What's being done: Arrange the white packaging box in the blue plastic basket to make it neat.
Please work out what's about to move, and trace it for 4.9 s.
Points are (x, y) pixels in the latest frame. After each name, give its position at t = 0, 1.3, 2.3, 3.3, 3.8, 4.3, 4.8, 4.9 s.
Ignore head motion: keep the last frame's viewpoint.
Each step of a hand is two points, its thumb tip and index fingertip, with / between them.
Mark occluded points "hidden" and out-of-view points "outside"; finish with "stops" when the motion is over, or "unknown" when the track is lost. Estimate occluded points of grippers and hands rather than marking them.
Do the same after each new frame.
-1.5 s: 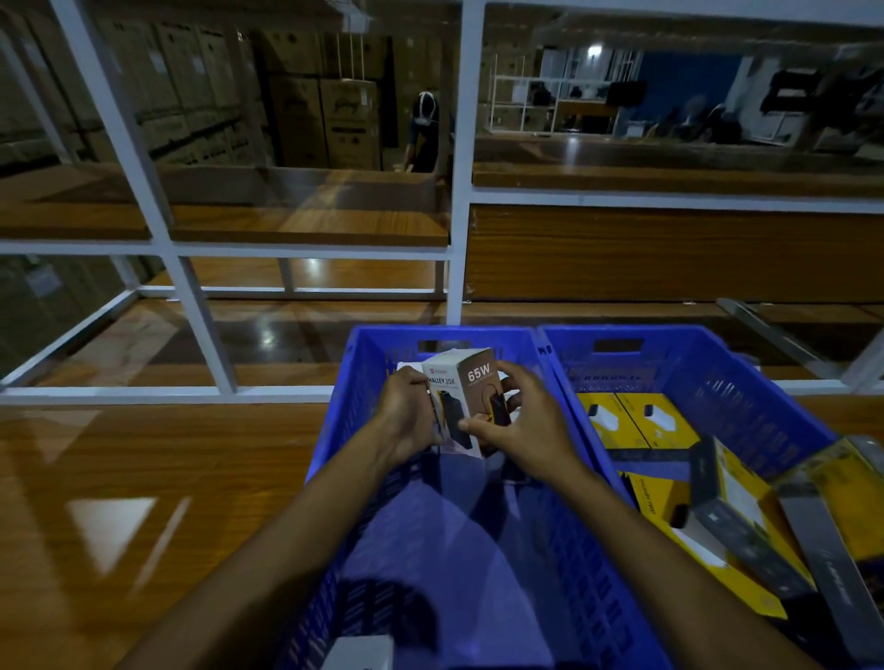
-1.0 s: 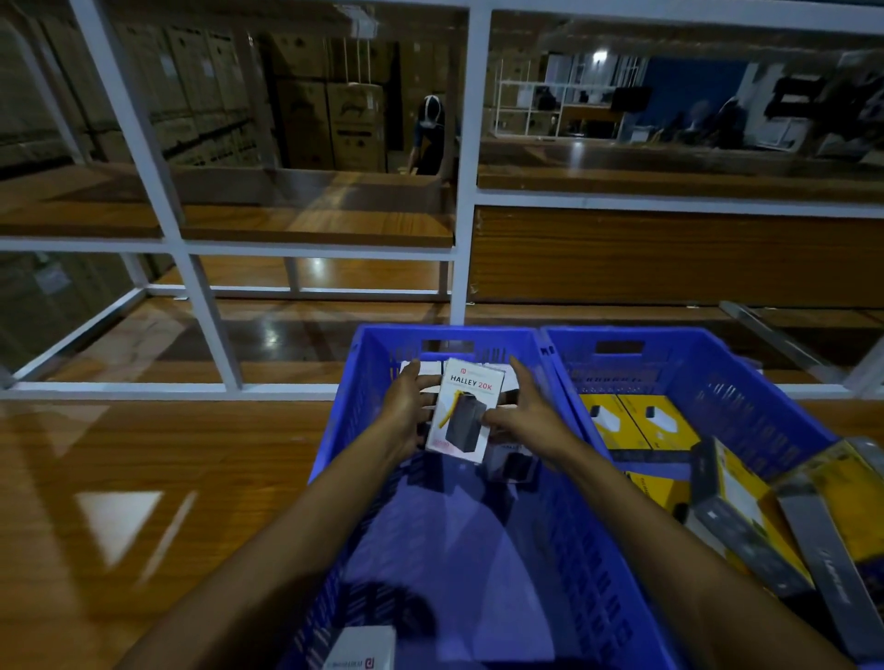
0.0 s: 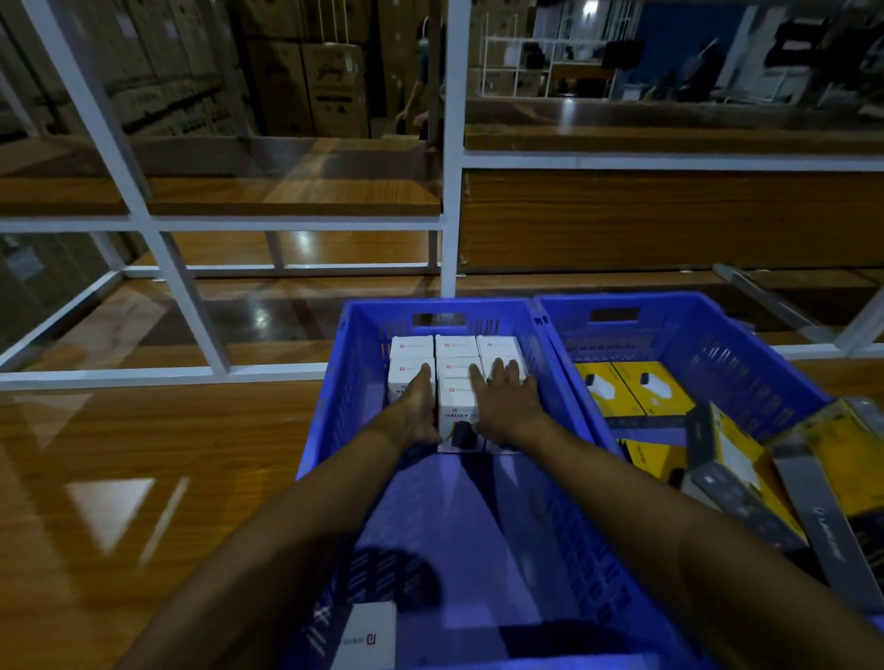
white Halley power bank box: (363, 638) (354, 633) (460, 406) (468, 337) (454, 337) (461, 340) (454, 372) (451, 364)
left hand: (431, 361)/(475, 392) (378, 516)/(370, 530) (457, 369)/(465, 381) (449, 323)/(457, 319) (413, 301)/(461, 306) (420, 297)/(471, 313) (405, 319)/(416, 337) (377, 312)/(397, 332)
right hand: (471, 420)/(478, 363) (365, 647)/(410, 605) (486, 355)/(488, 377) (477, 353)/(485, 330) (464, 364)/(466, 322) (474, 349)/(494, 296) (468, 353)/(474, 331) (469, 348)/(475, 324)

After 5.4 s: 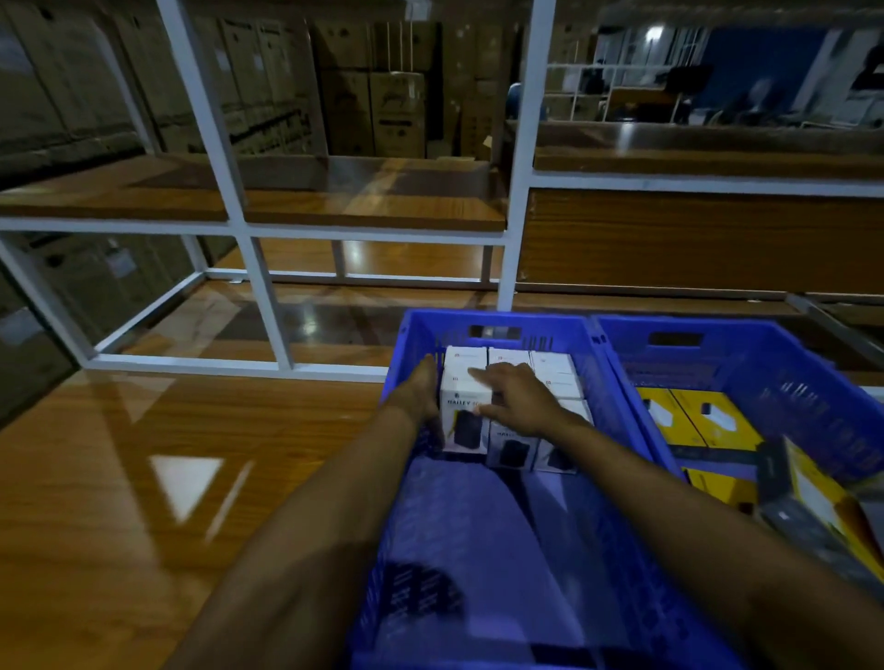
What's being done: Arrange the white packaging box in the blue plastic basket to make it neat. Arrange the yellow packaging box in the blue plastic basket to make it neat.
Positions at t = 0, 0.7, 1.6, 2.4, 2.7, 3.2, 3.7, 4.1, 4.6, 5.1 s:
white Halley power bank box: (466, 412) (465, 430) (468, 428) stops
yellow Lapcare box: outside outside outside outside outside outside outside outside (784, 401) (785, 376)
left hand: (436, 354)/(465, 370) (436, 370)/(466, 388) (467, 368)/(451, 378) (474, 355)/(455, 358) (521, 303)/(513, 297) (730, 322)/(729, 336) (859, 460)/(789, 435) (866, 433)/(833, 455) (765, 360)/(764, 380) (765, 338)/(775, 358)
right hand: (472, 410)/(471, 366) (473, 439)/(477, 380) (477, 441)/(483, 376) (490, 436)/(500, 364) (520, 382)/(541, 320) (718, 388)/(720, 337) outside outside (854, 376)/(850, 369) (825, 398)/(842, 368)

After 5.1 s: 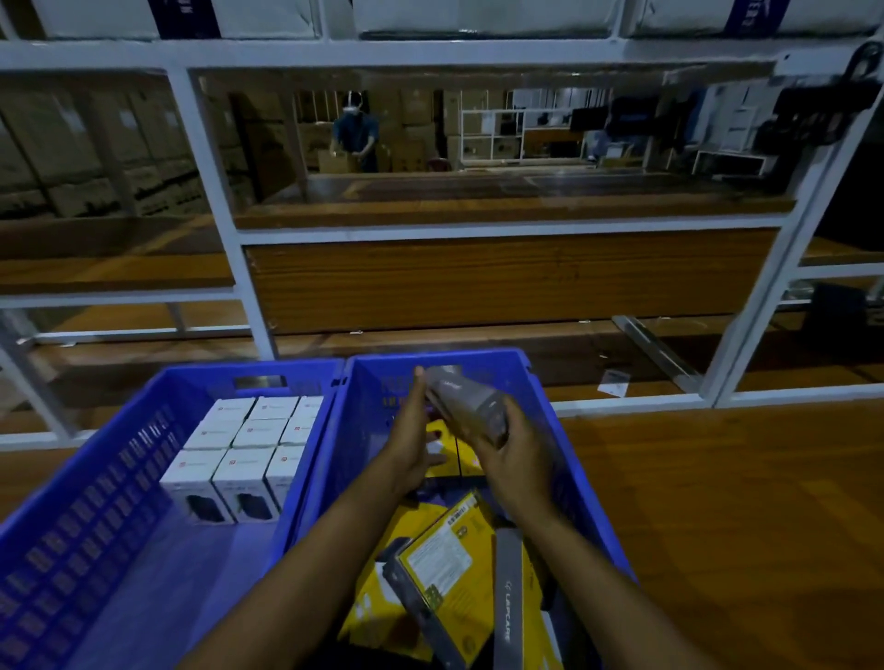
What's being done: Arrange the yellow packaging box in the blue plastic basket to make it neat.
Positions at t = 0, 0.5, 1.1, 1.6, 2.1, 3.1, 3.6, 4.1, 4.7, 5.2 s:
yellow Lapcare box: (464, 405) (461, 403) (464, 391) (466, 385) (469, 429) (480, 442) (482, 444) (480, 440) (479, 428) (487, 429)
left hand: (424, 374)/(456, 389) (429, 397)/(437, 386) (386, 350)/(413, 357) (429, 378)/(440, 378) (448, 428)/(445, 444) (469, 482)/(460, 493) (457, 472)/(459, 478) (450, 440)/(462, 448) (463, 425)/(469, 439) (455, 478)/(456, 495)
right hand: (465, 426)/(479, 396) (495, 421)/(538, 380) (496, 404)/(498, 383) (479, 413)/(474, 413) (498, 434)/(498, 449) (477, 475)/(476, 478) (472, 469)/(479, 478) (486, 449)/(490, 447) (477, 429)/(485, 438) (456, 513)/(458, 511)

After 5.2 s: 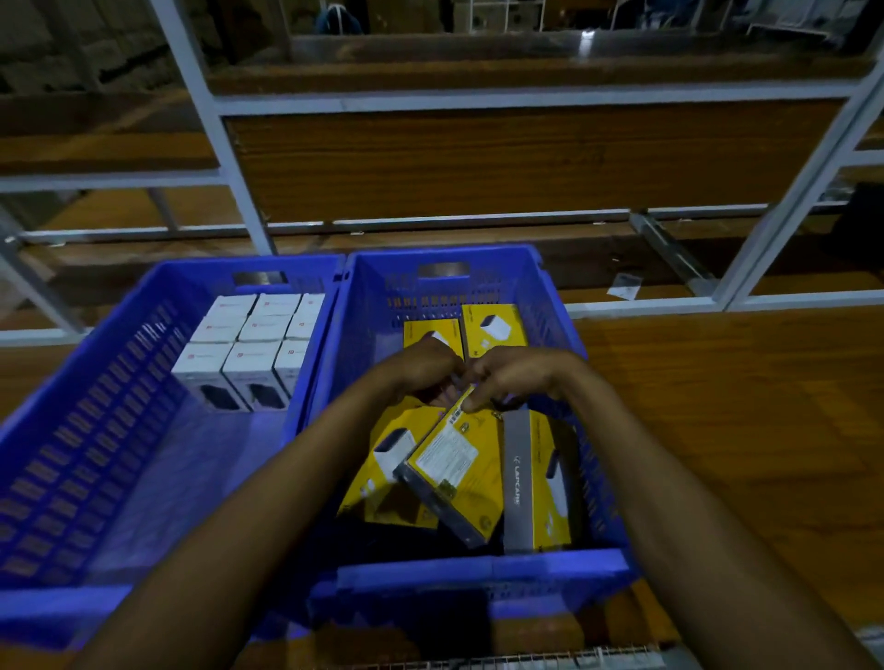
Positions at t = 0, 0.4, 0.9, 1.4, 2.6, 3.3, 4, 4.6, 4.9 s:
yellow Lapcare box: (452, 463) (458, 388) (482, 329) (438, 319) (458, 313) (449, 313) (443, 291) (447, 304) (435, 341)
left hand: (461, 369)/(462, 385) (458, 324)/(467, 348) (438, 302)/(454, 318) (407, 291)/(421, 303) (444, 311)/(446, 295) (408, 279)/(421, 284) (407, 289)/(413, 284) (424, 320)/(412, 318) (417, 336)/(408, 346)
right hand: (462, 400)/(463, 398) (471, 337)/(462, 340) (513, 302)/(508, 307) (489, 288)/(480, 304) (490, 296)/(478, 303) (492, 296)/(495, 290) (448, 339)/(442, 337) (470, 327)/(470, 318) (459, 347)/(468, 357)

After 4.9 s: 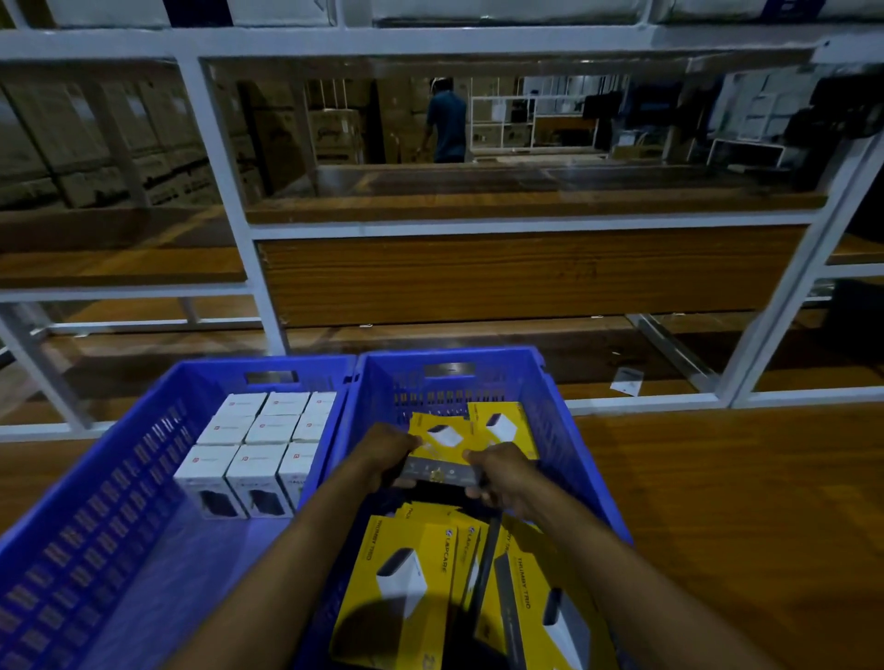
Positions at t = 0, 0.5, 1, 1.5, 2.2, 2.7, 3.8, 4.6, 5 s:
yellow Lapcare box: (395, 591) (395, 591) (395, 591) (395, 591) (395, 591) (395, 591) (418, 572) (444, 393) (456, 389)
left hand: (424, 441)/(414, 452) (418, 415)/(413, 427) (408, 395)/(408, 412) (407, 400)/(403, 420) (410, 400)/(408, 423) (417, 405)/(422, 417) (421, 488)/(400, 517) (406, 392)/(417, 388) (416, 395)/(421, 382)
right hand: (466, 454)/(475, 464) (463, 467)/(464, 469) (490, 436)/(504, 439) (490, 429)/(499, 445) (507, 429)/(509, 435) (505, 438)/(504, 446) (417, 544)/(448, 509) (473, 419)/(470, 413) (478, 410)/(482, 401)

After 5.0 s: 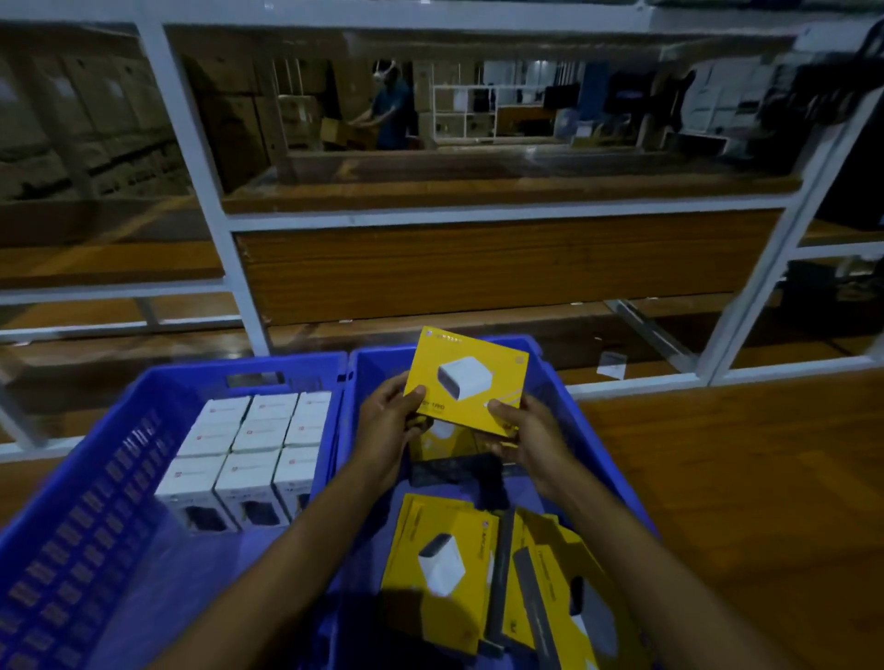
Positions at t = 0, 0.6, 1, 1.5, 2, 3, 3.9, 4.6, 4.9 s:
yellow Lapcare box: (466, 381) (412, 410) (416, 408) (453, 388) (455, 417) (501, 408) (507, 410) stops
left hand: (420, 390)/(422, 376) (357, 377)/(404, 374) (359, 373)/(413, 369) (406, 385)/(417, 379) (413, 385)/(431, 398) (476, 453)/(464, 433) (439, 467)/(409, 423) (428, 458)/(417, 405) (447, 502)/(428, 497)
right hand: (485, 402)/(487, 392) (455, 452)/(434, 384) (453, 450)/(437, 385) (456, 419)/(456, 402) (488, 410)/(482, 430) (513, 427)/(512, 427) (523, 427)/(527, 433) (510, 407)/(500, 412) (476, 479)/(492, 490)

